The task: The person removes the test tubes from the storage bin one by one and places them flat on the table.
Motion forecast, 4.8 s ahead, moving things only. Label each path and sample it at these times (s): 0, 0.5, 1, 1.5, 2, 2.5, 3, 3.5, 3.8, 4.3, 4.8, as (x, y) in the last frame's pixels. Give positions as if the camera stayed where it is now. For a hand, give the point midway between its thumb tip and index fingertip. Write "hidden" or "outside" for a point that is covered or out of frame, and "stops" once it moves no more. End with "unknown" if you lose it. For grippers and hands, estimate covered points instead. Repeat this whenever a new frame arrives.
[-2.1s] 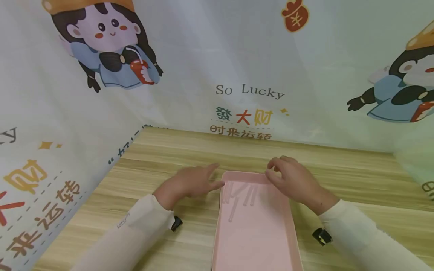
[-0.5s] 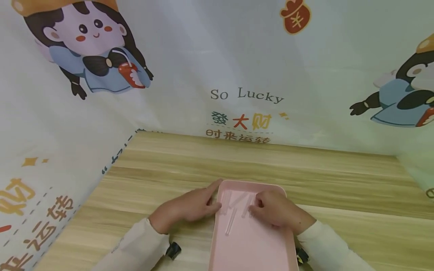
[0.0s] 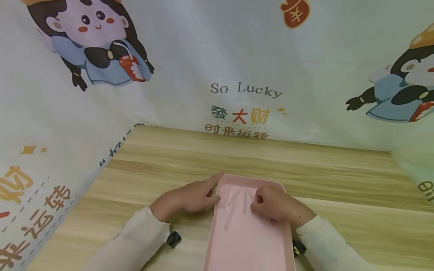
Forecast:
clear test tube: (254, 199) (254, 189) (272, 176) (281, 177) (284, 179) (284, 183) (283, 186) stops
left hand: (217, 181) (215, 181) (215, 179) (212, 177) (213, 176) stops
right hand: (250, 202) (252, 193) (266, 184) (274, 181) (277, 182) (277, 185) (274, 188) (274, 188) (273, 187) (274, 183) (270, 179)

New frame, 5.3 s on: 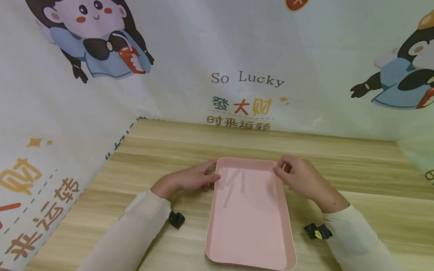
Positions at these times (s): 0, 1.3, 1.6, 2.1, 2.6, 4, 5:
right hand: (265, 169) (237, 168) (233, 167) (231, 171) (236, 178) (237, 186) (237, 184)

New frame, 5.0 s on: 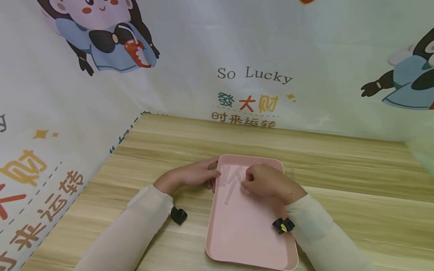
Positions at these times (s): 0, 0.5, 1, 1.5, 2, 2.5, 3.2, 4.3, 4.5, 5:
clear test tube: (241, 178) (243, 173) (246, 169) (251, 164) (258, 159) (274, 157) (286, 165) (295, 171) stops
right hand: (242, 182) (241, 180) (244, 177) (249, 172) (255, 168) (268, 167) (279, 171) (287, 173) stops

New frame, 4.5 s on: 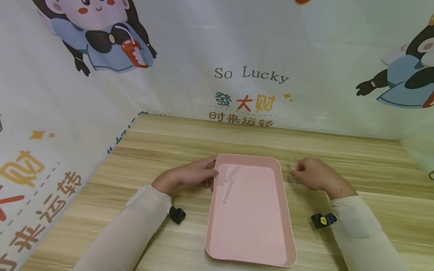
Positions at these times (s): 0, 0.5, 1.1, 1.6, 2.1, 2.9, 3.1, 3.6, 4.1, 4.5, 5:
right hand: (284, 172) (285, 175) (286, 177) (286, 178) (286, 177) (287, 175) (287, 175) (284, 173) (281, 170) (277, 169) (274, 169)

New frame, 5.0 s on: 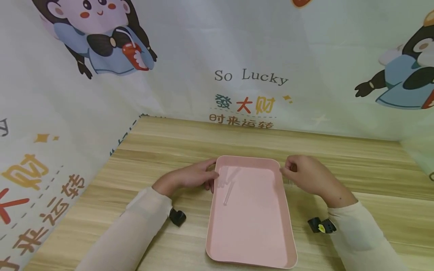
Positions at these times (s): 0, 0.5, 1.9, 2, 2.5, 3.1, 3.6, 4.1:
right hand: (274, 170) (270, 170) (229, 171) (228, 172) (225, 182) (226, 189) (229, 190) (228, 192)

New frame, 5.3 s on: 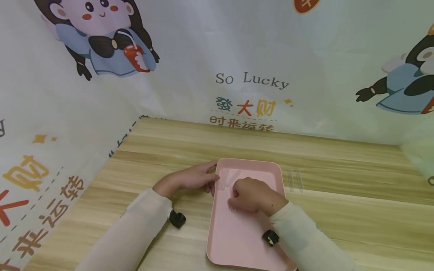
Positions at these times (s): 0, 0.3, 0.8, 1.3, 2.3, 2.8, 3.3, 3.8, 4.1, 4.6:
clear test tube: (232, 195) (231, 195) (232, 195) (235, 189) (250, 173) (256, 169) (259, 168) (268, 164) (279, 165) (291, 169)
right hand: (231, 197) (231, 197) (232, 199) (236, 191) (249, 179) (254, 175) (254, 175) (262, 171) (273, 173) (281, 175)

